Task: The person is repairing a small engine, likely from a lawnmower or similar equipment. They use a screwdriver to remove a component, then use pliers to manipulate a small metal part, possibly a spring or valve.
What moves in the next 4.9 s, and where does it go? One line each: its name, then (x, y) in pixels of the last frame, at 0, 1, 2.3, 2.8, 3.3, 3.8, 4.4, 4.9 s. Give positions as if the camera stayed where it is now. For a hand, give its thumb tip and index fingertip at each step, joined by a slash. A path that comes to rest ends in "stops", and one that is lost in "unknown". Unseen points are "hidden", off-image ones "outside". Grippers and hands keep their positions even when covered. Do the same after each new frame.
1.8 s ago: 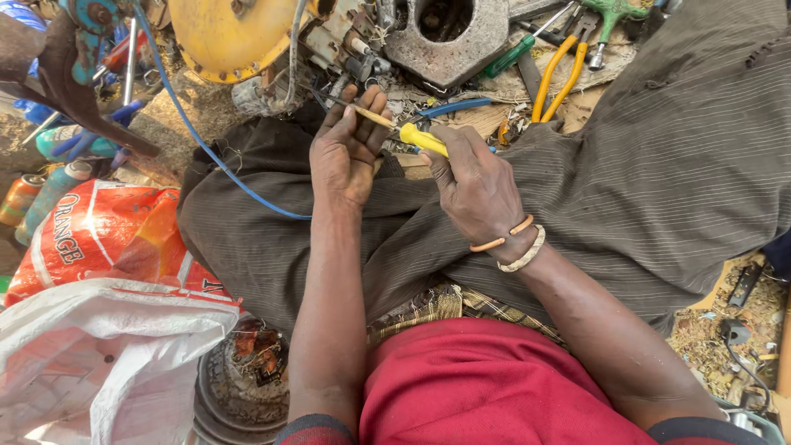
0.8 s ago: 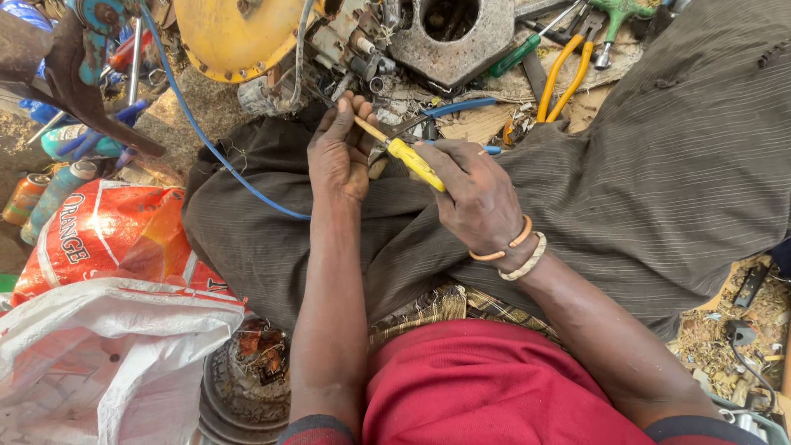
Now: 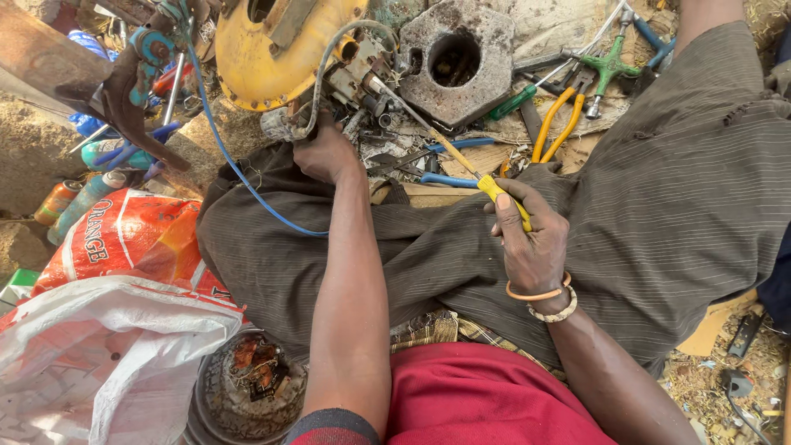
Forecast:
yellow-handled screwdriver: (467, 167) (470, 167) (469, 164) (469, 166) (470, 158) (472, 159) (481, 145) (428, 175)
left hand: (321, 110)/(323, 122) (320, 109)/(316, 119) (324, 106)/(317, 123) (324, 109)/(318, 122) (328, 106)/(310, 112) (330, 106)/(328, 117) (62, 346)/(68, 361) (368, 154)/(363, 151)
right hand: (501, 197)/(497, 182) (506, 198)/(499, 182) (504, 195)/(495, 181) (499, 193)/(492, 177) (503, 191)/(495, 176) (510, 189)/(500, 177) (525, 178)/(515, 174) (453, 201)/(457, 190)

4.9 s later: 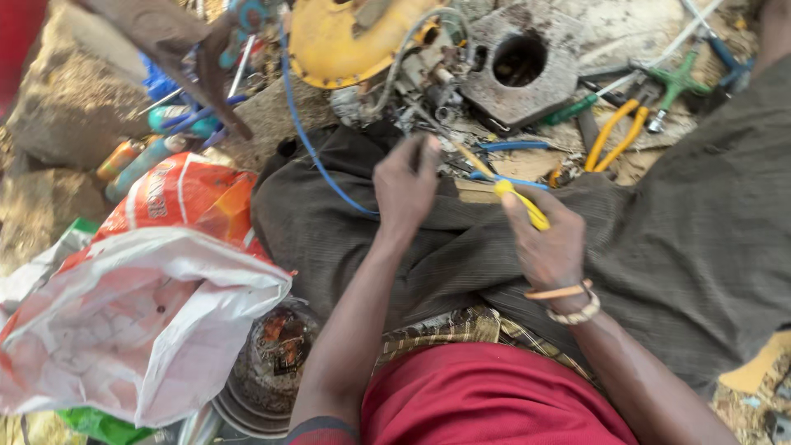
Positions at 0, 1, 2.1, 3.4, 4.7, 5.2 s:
yellow-handled screwdriver: (484, 171) (469, 164) (469, 161) (460, 160) (471, 161) (469, 157)
left hand: (427, 143)/(421, 141) (421, 116)/(423, 110) (420, 112)/(428, 110) (376, 118)/(381, 116) (371, 89)/(389, 78) (404, 109)/(422, 105)
right hand: (509, 198)/(511, 189) (488, 190)/(496, 172) (483, 186)/(489, 167) (474, 176)/(473, 161) (475, 168)/(480, 152) (483, 163)/(487, 169)

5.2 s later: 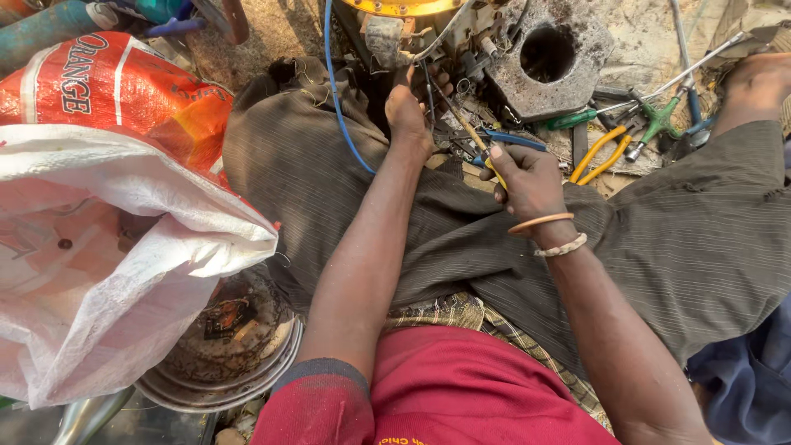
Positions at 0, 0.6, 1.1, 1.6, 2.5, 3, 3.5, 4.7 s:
left hand: (415, 67)/(434, 68) (443, 69)/(443, 73) (447, 72)/(443, 78) (446, 72)/(440, 79) stops
right hand: (493, 149)/(490, 157) (490, 165)/(499, 141) (499, 167)/(484, 174) (495, 170)/(484, 165) (499, 163)/(498, 150) (497, 167)/(496, 148) (484, 174)/(492, 153) (497, 165)/(501, 143)

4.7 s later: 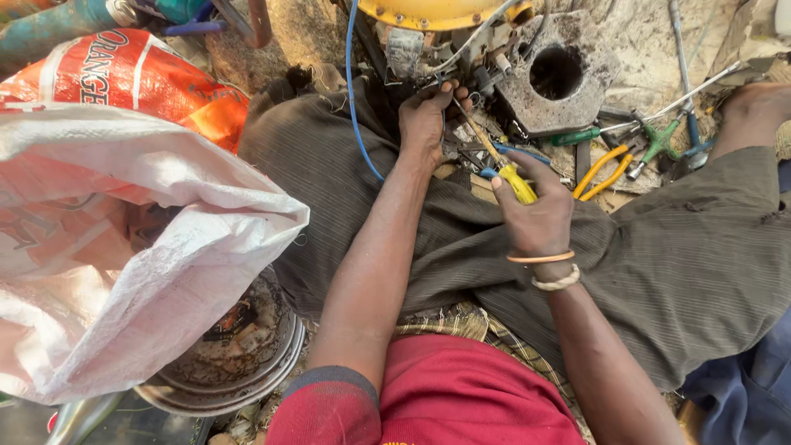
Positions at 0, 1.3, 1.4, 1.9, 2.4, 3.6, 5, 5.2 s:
yellow-handled screwdriver: (492, 151) (494, 149) (493, 149) (489, 158) (500, 171) (495, 176) (496, 156) (497, 157)
left hand: (450, 85)/(457, 83) (443, 81)/(452, 82) (443, 81)/(452, 82) (437, 82)/(449, 82) (418, 70)/(432, 68) (420, 79)/(433, 73) (434, 86)/(443, 81) (435, 83)/(444, 79)
right hand: (505, 179)/(509, 157) (513, 187)/(524, 163) (517, 187)/(525, 170) (510, 190)/(518, 182) (540, 200)/(531, 197) (535, 202)/(519, 198) (507, 195)/(520, 176) (511, 193)/(519, 175)

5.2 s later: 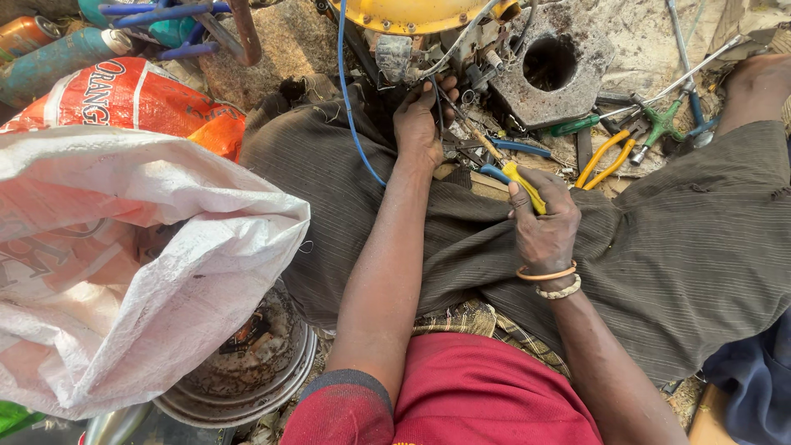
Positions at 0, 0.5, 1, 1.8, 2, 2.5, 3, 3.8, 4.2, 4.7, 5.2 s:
yellow-handled screwdriver: (494, 152) (496, 149) (497, 145) (504, 139) (497, 142) (482, 141) (517, 154) (501, 164) (494, 155) (500, 157) (503, 153)
left hand: (428, 82)/(437, 77) (428, 84)/(437, 78) (431, 77)/(438, 75) (432, 77)/(437, 73) (433, 77)/(437, 73) (432, 78)/(435, 71) (424, 68)/(425, 65) (426, 84)/(432, 74) (429, 82)/(443, 71) stops
right hand: (511, 188)/(518, 168) (516, 180)/(519, 158) (524, 174)/(533, 159) (540, 161)/(545, 156) (520, 169)/(534, 156) (499, 185)/(517, 170) (541, 193)/(556, 181) (527, 199)/(541, 188) (512, 192)/(529, 182) (517, 196)/(533, 183) (519, 189)/(537, 175)

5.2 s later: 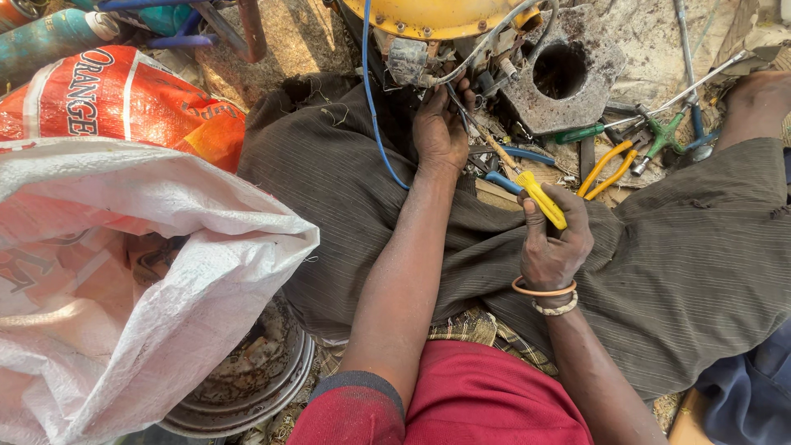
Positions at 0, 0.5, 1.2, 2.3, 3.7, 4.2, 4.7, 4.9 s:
yellow-handled screwdriver: (510, 162) (511, 152) (516, 158) (502, 149) (521, 207) (524, 211) (506, 224) (515, 227)
blue cable with metal end: (378, 137) (378, 137) (378, 137) (378, 137) (378, 137) (378, 137) (331, 128) (329, 144)
left hand: (438, 83)/(448, 69) (439, 85)/(449, 72) (438, 83)/(446, 71) (434, 86)/(445, 74) (454, 128)/(446, 121) (148, 246)/(85, 232) (457, 147)/(446, 144) (487, 211)/(494, 193)
right hand: (525, 199)/(544, 185) (536, 182)/(545, 171) (552, 177)/(542, 200) (533, 171)/(527, 170) (549, 232)/(547, 226) (552, 235)/(550, 227) (531, 252)/(538, 238) (568, 226)/(568, 200)

